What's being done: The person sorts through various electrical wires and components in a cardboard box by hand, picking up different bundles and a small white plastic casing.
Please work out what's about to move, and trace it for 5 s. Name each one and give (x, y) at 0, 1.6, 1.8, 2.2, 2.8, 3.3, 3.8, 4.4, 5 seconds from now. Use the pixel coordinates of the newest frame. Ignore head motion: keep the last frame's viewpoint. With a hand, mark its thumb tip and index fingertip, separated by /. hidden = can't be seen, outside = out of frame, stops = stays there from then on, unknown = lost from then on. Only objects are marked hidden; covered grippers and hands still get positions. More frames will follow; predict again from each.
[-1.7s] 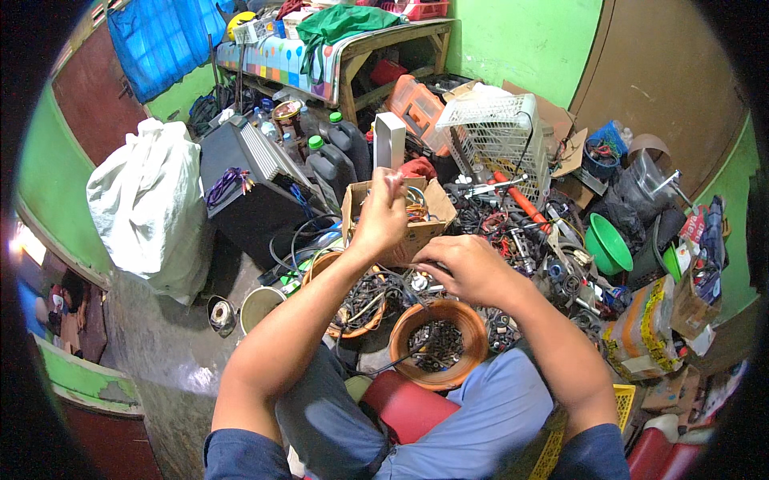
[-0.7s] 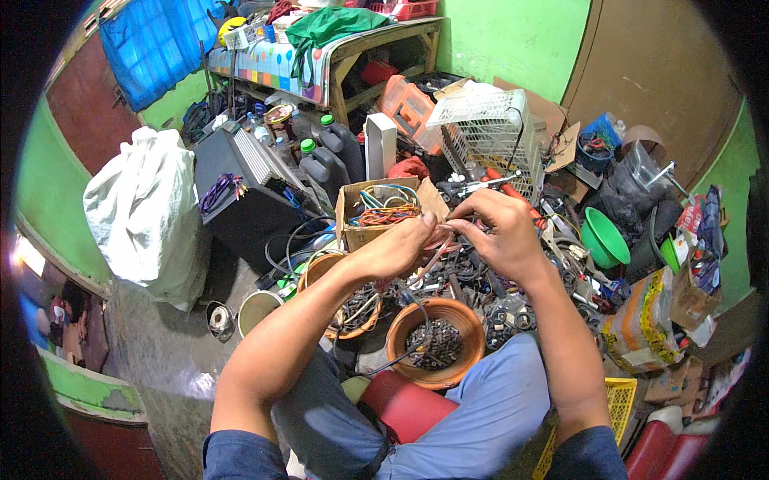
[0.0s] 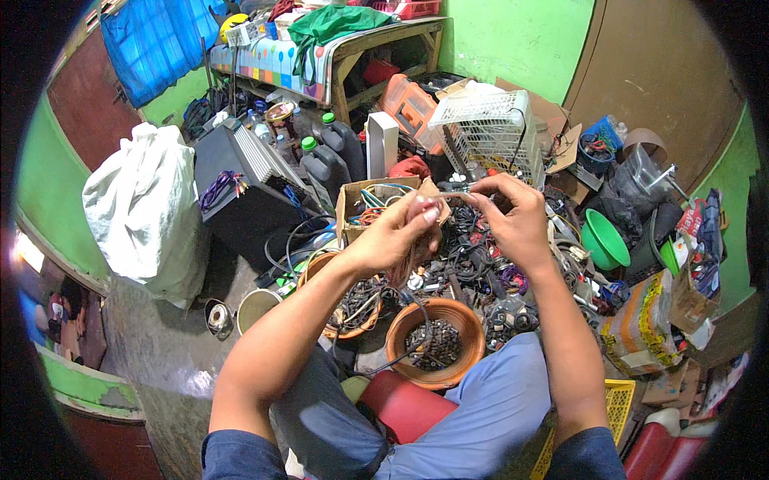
coil of pinkish copper wire: (424, 230) (380, 228) (400, 216) (415, 225) (428, 214) (412, 257) (387, 268) (366, 282) (379, 225)
left hand: (434, 211)/(441, 209) (381, 174)/(383, 182) (398, 184)/(413, 204) (393, 185)/(426, 215) (425, 226)/(428, 226) (406, 268)/(403, 261) (381, 280)/(381, 272) (351, 294)/(353, 282) (371, 228)/(373, 220)
right hand: (471, 199)/(477, 192) (424, 245)/(420, 228) (444, 220)/(442, 203) (425, 233)/(424, 207) (443, 209)/(434, 202) (424, 265)/(415, 255) (400, 270)/(403, 267) (367, 283)/(375, 284) (390, 224)/(378, 213)

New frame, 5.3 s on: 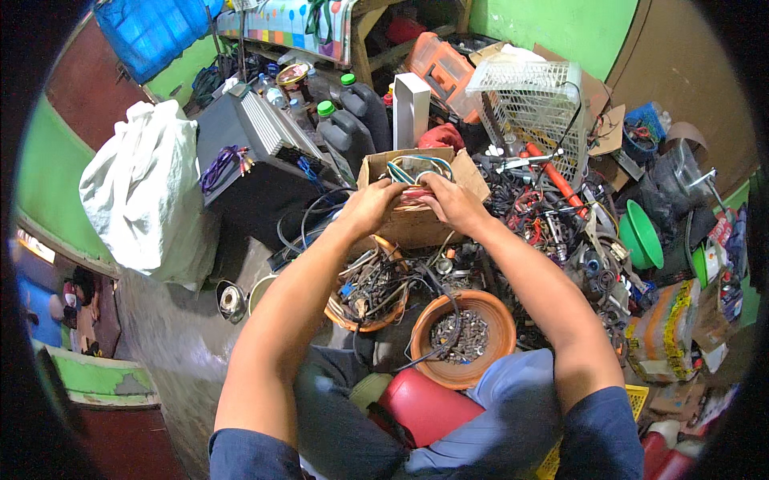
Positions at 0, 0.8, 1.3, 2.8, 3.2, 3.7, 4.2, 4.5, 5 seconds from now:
coiled black cable: (502, 228) (502, 228) (502, 228) (502, 228) (502, 228) (503, 240) (500, 218) (469, 252) (411, 214)
left hand: (395, 202)/(405, 187) (401, 207)/(406, 200) (412, 218)/(400, 218) (403, 254)/(405, 241) (463, 260)/(469, 240) (452, 270)/(469, 243) (475, 215)/(465, 175) (451, 214)/(435, 158) (380, 156)/(377, 128)
right hand: (424, 199)/(424, 185) (438, 208)/(435, 195) (424, 219)/(437, 218) (584, 268)/(585, 266) (536, 269)/(536, 258) (514, 243)/(510, 234) (512, 203)/(510, 181) (499, 211)/(503, 182) (458, 163)/(438, 156)

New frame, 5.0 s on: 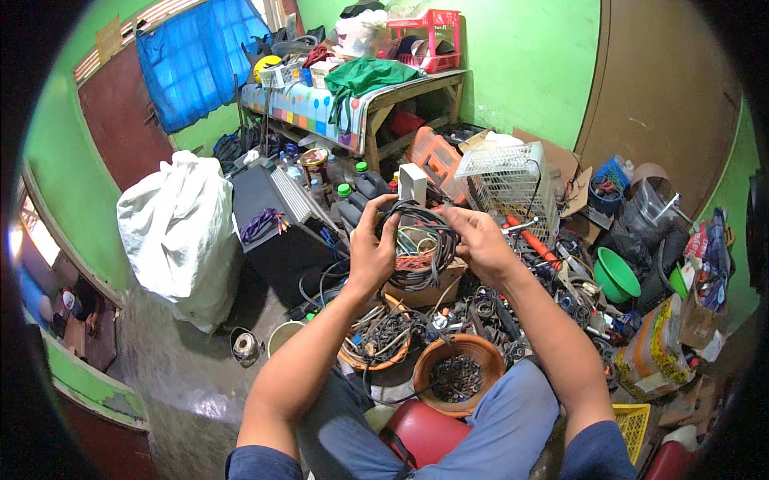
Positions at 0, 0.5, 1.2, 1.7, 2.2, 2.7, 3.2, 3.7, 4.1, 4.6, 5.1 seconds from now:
coiled black cable: (417, 246) (423, 258) (425, 255) (417, 258) (421, 257) (425, 265) (424, 268) (421, 266) (430, 266) (433, 269) (433, 273)
left hand: (398, 217)/(396, 200) (409, 226)/(411, 209) (408, 221)/(405, 221) (410, 221)/(412, 229) (417, 234)/(407, 227) (413, 230)/(418, 242) (422, 235)/(426, 243) (413, 228)/(410, 233) (423, 226)/(425, 237) (415, 221)/(421, 232) (433, 246)/(433, 236)
right hand: (443, 218)/(432, 216) (448, 229)/(431, 244) (457, 241)/(463, 232) (450, 253)/(458, 250) (451, 251)/(461, 248) (445, 267)/(451, 264) (450, 267)/(456, 266) (453, 267)/(458, 257) (453, 268)/(459, 251) (459, 256)/(463, 248) (467, 241)/(467, 249)

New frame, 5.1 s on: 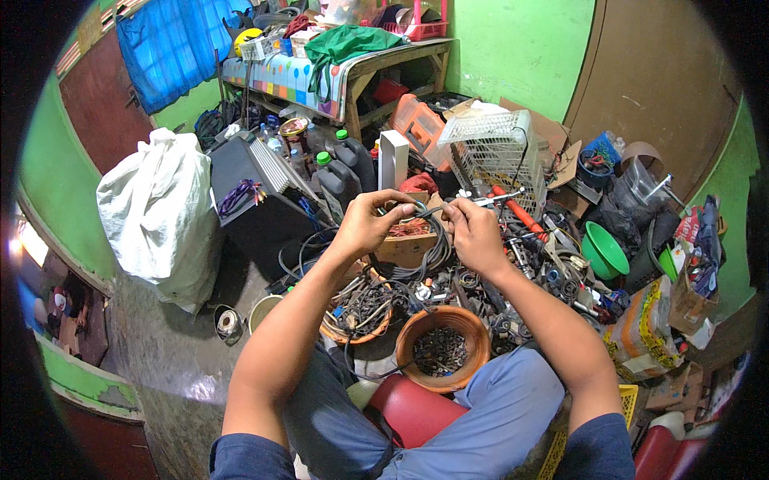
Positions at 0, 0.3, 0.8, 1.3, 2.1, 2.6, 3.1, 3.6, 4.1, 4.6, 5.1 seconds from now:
coiled black cable: (415, 241) (416, 238) (417, 229) (418, 234) (431, 205) (453, 199) (458, 204) (496, 198) (465, 209) (428, 215) (408, 222)
left hand: (414, 212)/(414, 202) (408, 214)/(408, 202) (406, 211)/(404, 202) (410, 200)/(411, 182) (428, 224)/(428, 214) (440, 239)/(441, 210) (415, 218)/(419, 225) (460, 250)/(449, 237) (417, 221)/(414, 197) (431, 222)/(424, 219) (397, 215)/(398, 202)
right hand: (451, 207)/(451, 216) (460, 193)/(454, 214) (454, 200)/(447, 208) (439, 220)/(435, 218) (449, 200)/(443, 210) (477, 185)/(465, 188) (483, 187)/(478, 190) (520, 186)/(516, 186) (481, 190)/(477, 194) (439, 228)/(436, 227) (488, 182)/(488, 191)

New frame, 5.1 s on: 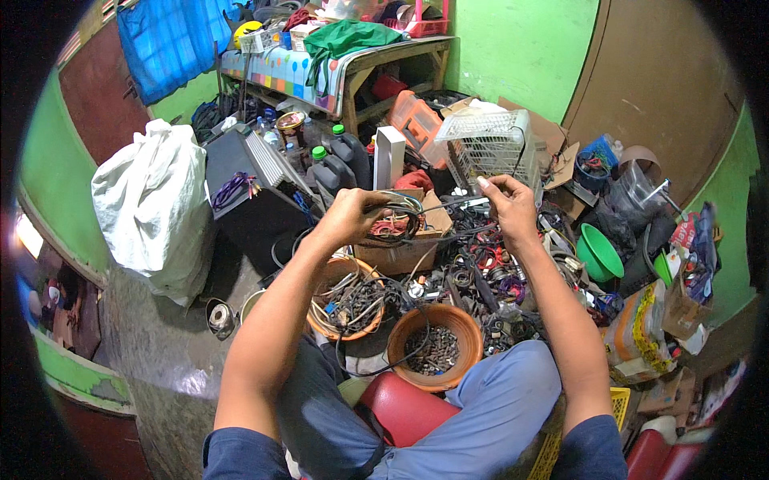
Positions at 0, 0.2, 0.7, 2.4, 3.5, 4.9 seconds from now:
coiled black cable: (399, 220) (371, 216) (393, 213) (355, 203) (390, 201) (306, 198)
left hand: (388, 212)/(389, 199) (369, 197)/(362, 191) (384, 179)/(389, 193) (330, 176)/(327, 184) (358, 169)/(359, 183) (277, 180)/(288, 182)
right hand: (481, 180)/(480, 189) (477, 192)/(479, 191) (440, 219)/(447, 211) (522, 171)/(488, 174) (448, 237)/(454, 231) (537, 169)/(527, 181)

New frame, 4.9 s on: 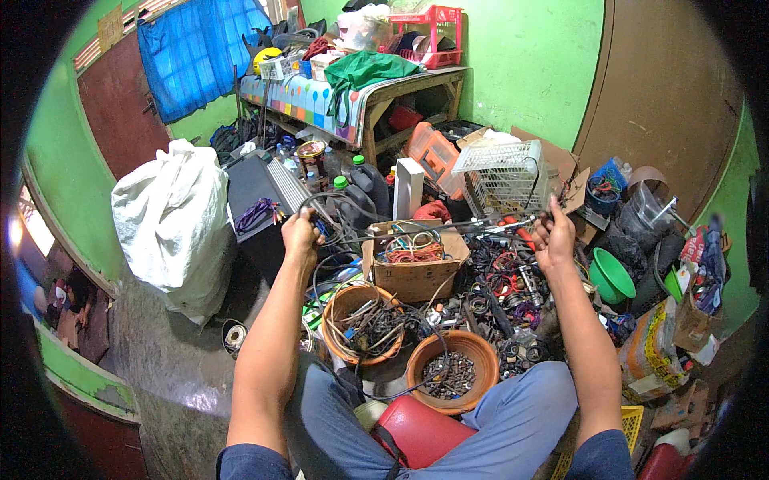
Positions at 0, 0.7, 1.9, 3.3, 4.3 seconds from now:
coiled black cable: (336, 226) (406, 217) (426, 248) (442, 248) (435, 234)
left hand: (306, 206)/(316, 209) (377, 190)/(390, 199) (412, 222)/(420, 221) (440, 249)/(444, 235) (416, 238)/(417, 229)
right hand: (555, 198)/(545, 210) (445, 269)/(449, 251) (474, 235)/(469, 233) (460, 246)/(459, 241) (474, 240)/(471, 230)

